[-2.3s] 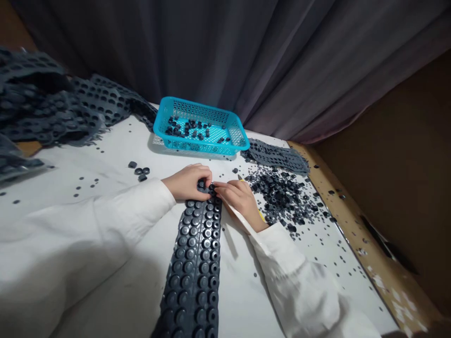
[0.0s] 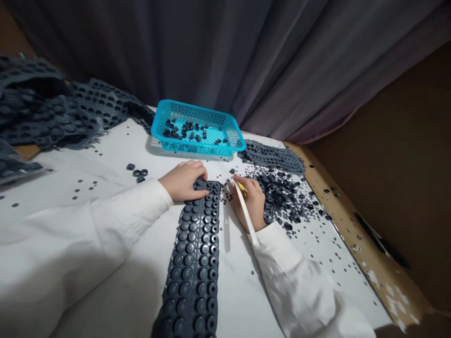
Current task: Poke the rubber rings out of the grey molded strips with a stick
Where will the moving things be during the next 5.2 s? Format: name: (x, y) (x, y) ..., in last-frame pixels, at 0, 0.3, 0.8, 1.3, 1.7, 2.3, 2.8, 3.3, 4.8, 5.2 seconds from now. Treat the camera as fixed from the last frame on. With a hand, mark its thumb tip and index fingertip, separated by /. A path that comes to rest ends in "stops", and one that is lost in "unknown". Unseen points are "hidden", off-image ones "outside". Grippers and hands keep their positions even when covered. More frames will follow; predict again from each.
grey molded rubber strip: (196, 248) (195, 245) (191, 229) stops
thin wooden stick: (246, 212) (252, 210) (255, 221) (250, 219) (249, 254) (246, 263) (244, 240) (243, 252) (238, 234) (241, 219)
left hand: (207, 190)/(204, 181) (201, 180)/(201, 178) (198, 176)/(199, 170) (185, 220)/(184, 221) (185, 322)/(203, 311) outside/(219, 297) outside/(219, 297) outside/(218, 298) outside/(220, 298) outside/(220, 298)
right hand: (233, 185)/(231, 180) (233, 186)/(231, 182) (223, 198)/(219, 195) (207, 222)/(212, 224) (208, 236)/(208, 237) (205, 227)/(204, 228) (206, 227)/(206, 225) (206, 220)/(205, 222) (206, 208)/(204, 209) (208, 204)/(208, 204)

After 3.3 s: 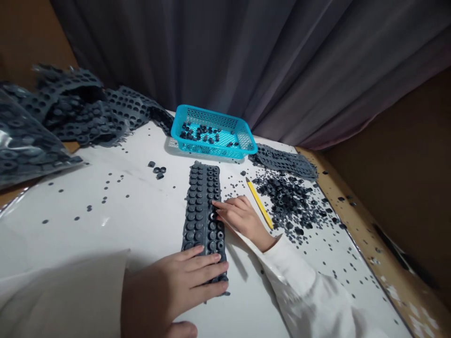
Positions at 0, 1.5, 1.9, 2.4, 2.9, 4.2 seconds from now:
thin wooden stick: (254, 250) (249, 232) (253, 217) (246, 225) (249, 214) (250, 207)
right hand: (219, 217)/(217, 219) (218, 206)/(216, 207) (221, 201)/(221, 201) (218, 201)/(215, 198) (217, 200)/(217, 198) (216, 192)/(216, 191)

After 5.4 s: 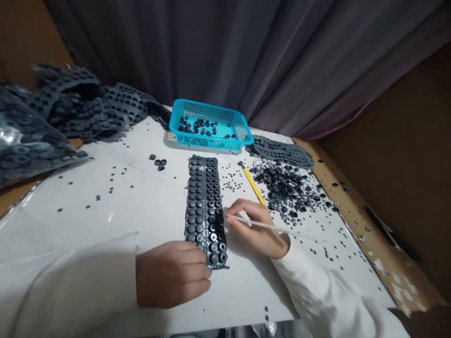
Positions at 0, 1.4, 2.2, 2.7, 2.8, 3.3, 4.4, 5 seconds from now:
thin wooden stick: (278, 229) (271, 265) (264, 261) (271, 243) (267, 244) (262, 254) (262, 258) (265, 240)
left hand: (206, 277)/(203, 283) (198, 265)/(213, 259) stops
right hand: (228, 216)/(228, 219) (233, 224)/(229, 225) (222, 240)/(222, 239) (229, 218)/(229, 215) (224, 229)/(223, 226) (221, 224)/(219, 226) (220, 232)/(220, 229) (227, 216)/(225, 214)

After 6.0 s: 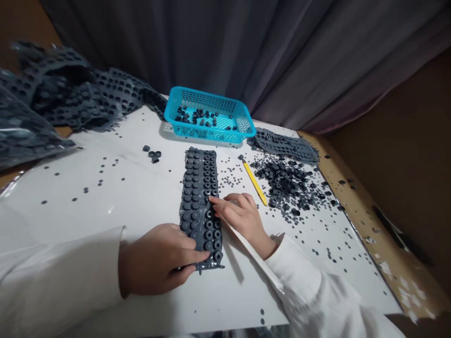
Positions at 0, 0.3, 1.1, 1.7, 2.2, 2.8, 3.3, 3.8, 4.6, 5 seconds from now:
thin wooden stick: (252, 252) (257, 235) (288, 225) (266, 211) (264, 214) (264, 217) (263, 225) (261, 232) (264, 216) (261, 216)
left hand: (188, 264)/(206, 261) (189, 263)/(209, 259) (191, 263)/(204, 262) (202, 203)/(203, 204) (206, 204)/(204, 208) (205, 202)/(203, 208) (205, 203)/(203, 208) (206, 203)/(203, 208) (205, 200)/(206, 198) (205, 197)/(206, 200)
right hand: (217, 211)/(215, 211) (229, 200)/(224, 197) (247, 195)/(245, 196) (223, 201)/(223, 202) (220, 210)/(219, 209) (220, 210)/(218, 209) (219, 214)/(217, 211) (218, 213)/(215, 212) (221, 205)/(219, 204) (218, 206)/(216, 206)

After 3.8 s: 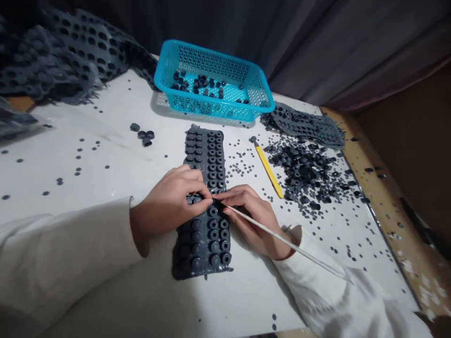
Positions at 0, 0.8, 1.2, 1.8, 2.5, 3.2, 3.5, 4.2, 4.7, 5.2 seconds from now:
thin wooden stick: (283, 240) (287, 219) (283, 218) (284, 219) (282, 226) (279, 236) (274, 240) (280, 231) (280, 227) (277, 232)
left hand: (210, 196)/(207, 201) (209, 193)/(210, 190) (209, 190)/(211, 193) stops
right hand: (226, 211)/(223, 210) (229, 202)/(227, 199) (225, 202)/(224, 201) (226, 204)/(225, 202) (225, 204)/(223, 203) stops

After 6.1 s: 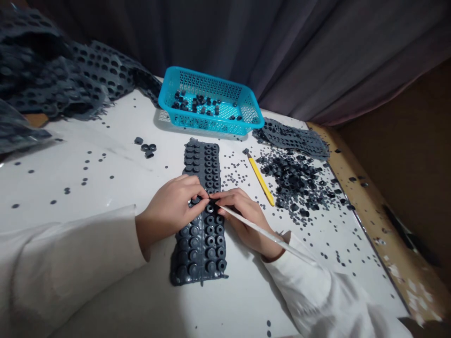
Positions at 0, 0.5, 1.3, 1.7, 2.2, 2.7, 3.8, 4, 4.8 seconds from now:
thin wooden stick: (267, 234) (269, 230) (278, 217) (291, 209) (289, 190) (262, 186) (257, 197) (257, 198) (256, 204)
left hand: (205, 197)/(205, 202) (206, 198)/(206, 202) (206, 200)/(207, 200) (204, 201)/(208, 196) (203, 197)/(207, 189) (204, 178)/(206, 176) stops
right hand: (221, 211)/(218, 210) (221, 212)/(217, 211) (231, 197)/(228, 197) (250, 183)/(246, 183) (235, 182)/(236, 183) (220, 178)/(221, 178) (217, 183)/(214, 182) (217, 182)/(214, 183) (217, 183)/(211, 185)

